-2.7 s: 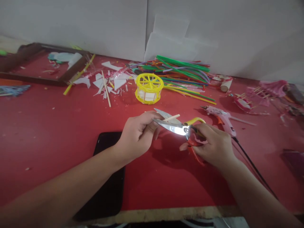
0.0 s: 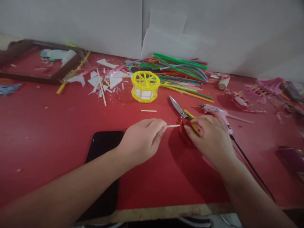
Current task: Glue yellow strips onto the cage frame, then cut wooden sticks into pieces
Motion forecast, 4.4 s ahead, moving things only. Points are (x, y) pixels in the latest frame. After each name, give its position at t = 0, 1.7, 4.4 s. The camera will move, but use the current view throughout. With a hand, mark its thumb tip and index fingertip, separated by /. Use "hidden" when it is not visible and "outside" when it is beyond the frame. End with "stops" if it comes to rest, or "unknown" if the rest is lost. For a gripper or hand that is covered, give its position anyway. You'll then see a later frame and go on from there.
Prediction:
short wooden stick: (171, 126) (154, 122) (155, 118)
left hand: (163, 129)/(163, 131) (150, 121)/(151, 123) (151, 117)/(156, 118)
right hand: (188, 126)/(190, 122) (118, 86)/(115, 86) outside

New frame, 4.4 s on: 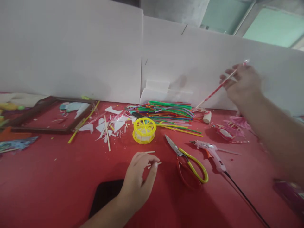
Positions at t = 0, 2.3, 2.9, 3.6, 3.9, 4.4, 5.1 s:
short wooden stick: (150, 167) (153, 162) hidden hidden (156, 164) stops
long wooden chopstick: (220, 86) (175, 149) (169, 148) (184, 148) (187, 111) (184, 111) (151, 161)
long wooden chopstick: (221, 87) (176, 152) (171, 149) (184, 149) (188, 113) (174, 125) (174, 125)
clear and red plastic chopstick wrapper: (223, 84) (187, 62) (123, 111) (128, 116) stops
left hand: (154, 163)/(159, 164) (154, 164)/(148, 181) (153, 161)/(143, 179) (158, 166)/(157, 183) (151, 156)/(153, 161) (150, 157)/(151, 165) (155, 158)/(157, 154)
right hand: (241, 65)/(230, 70) (184, 65)/(177, 66) (132, 113)/(113, 104) (183, 146)/(178, 148) (183, 104)/(188, 111) (184, 100)/(182, 104) (165, 179)/(166, 177)

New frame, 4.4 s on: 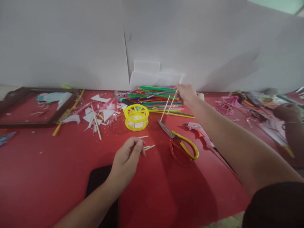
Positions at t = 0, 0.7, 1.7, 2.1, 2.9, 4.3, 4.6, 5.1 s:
short wooden stick: (151, 148) (151, 148) (151, 148) (151, 153) (158, 152) hidden hidden hidden
long wooden chopstick: (175, 94) (141, 145) (142, 152) (123, 154) (137, 133) (163, 128) (158, 129) (156, 128)
left hand: (141, 141)/(142, 149) (145, 142)/(148, 138) (144, 141)/(140, 131) (143, 147)/(141, 141) (144, 141)/(150, 142) (158, 152)/(161, 153) (157, 155)/(157, 156) (154, 156)/(154, 154)
right hand: (176, 83)/(173, 88) (156, 160)/(157, 158) (162, 152)/(155, 149) (157, 155)/(152, 151) (161, 151)/(158, 150) (154, 156)/(156, 160) (154, 158)/(157, 161) (155, 160)/(154, 161)

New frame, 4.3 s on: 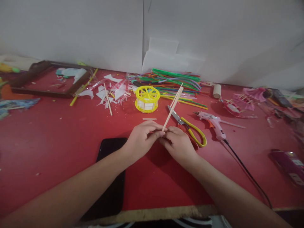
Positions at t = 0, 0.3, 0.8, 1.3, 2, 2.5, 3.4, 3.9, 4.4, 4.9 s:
scissors with yellow and red handles: (184, 125) (184, 125) (184, 125) (184, 125) (184, 125) (184, 125) (200, 140) (196, 142) (194, 140) (193, 141)
long wooden chopstick: (171, 111) (166, 111) (164, 110) (164, 114) (166, 115) (170, 117) (172, 116) stops
left hand: (164, 132)/(167, 133) (162, 135)/(162, 136) (159, 135)/(160, 134) (158, 137)/(159, 137) (156, 138)/(159, 139) (159, 138)/(159, 141) (157, 140)/(159, 142) stops
right hand: (159, 137)/(161, 141) (159, 138)/(161, 142) (159, 140)/(159, 141) (161, 142)/(160, 143) (159, 139)/(160, 143) (190, 137)/(192, 135) (207, 150)/(216, 143) (201, 152)/(212, 143) (201, 150)/(211, 143) (199, 151)/(210, 145)

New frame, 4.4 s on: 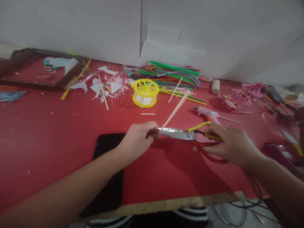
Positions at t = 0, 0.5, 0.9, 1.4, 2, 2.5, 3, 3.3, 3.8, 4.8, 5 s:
scissors with yellow and red handles: (193, 136) (192, 136) (191, 137) (195, 145) (198, 146) (216, 115) (184, 118) (178, 124) (176, 129) (174, 132) (175, 132)
short wooden stick: hidden hidden hidden (160, 140) (162, 143) (163, 134) (157, 134) (157, 134) (157, 134) hidden hidden
long wooden chopstick: (174, 112) (172, 111) (172, 107) (169, 119) (171, 121) (213, 63) (187, 69) (178, 76) (203, 94) (204, 102) (200, 102)
left hand: (153, 136)/(158, 137) (154, 136)/(157, 137) (155, 135)/(158, 136) (168, 143)/(164, 142) (170, 147)/(165, 144) (159, 138)/(163, 135) (152, 117)/(142, 106) (150, 116)/(148, 115) (151, 126)/(156, 128) (153, 127)/(161, 133) (152, 128)/(158, 138)
right hand: (199, 144)/(209, 138) (197, 145)/(208, 140) (196, 146)/(209, 143) (198, 159)/(211, 154) (203, 160)/(214, 155) (211, 129)/(222, 127) (183, 129)/(194, 125) (176, 136)/(189, 129) (171, 142)/(179, 133) (170, 139)/(177, 136) (171, 140)/(178, 136)

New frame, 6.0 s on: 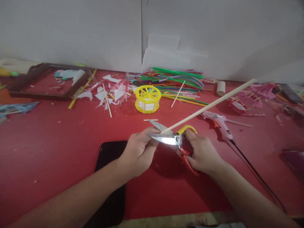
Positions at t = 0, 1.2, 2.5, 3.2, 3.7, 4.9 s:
scissors with yellow and red handles: (180, 141) (178, 139) (182, 143) (179, 138) (177, 135) (180, 125)
long wooden chopstick: (204, 109) (203, 106) (204, 112) (197, 107) (195, 99) (184, 126)
left hand: (157, 137)/(167, 139) (156, 134)/(161, 136) (168, 140)/(172, 145) (160, 134)/(167, 140) (159, 131)/(166, 136) (159, 137)/(159, 141)
right hand: (179, 149)/(185, 145) (180, 149)/(182, 142) (186, 148)/(187, 144) (179, 147)/(182, 142) (178, 147)/(182, 141) (185, 142)/(182, 143)

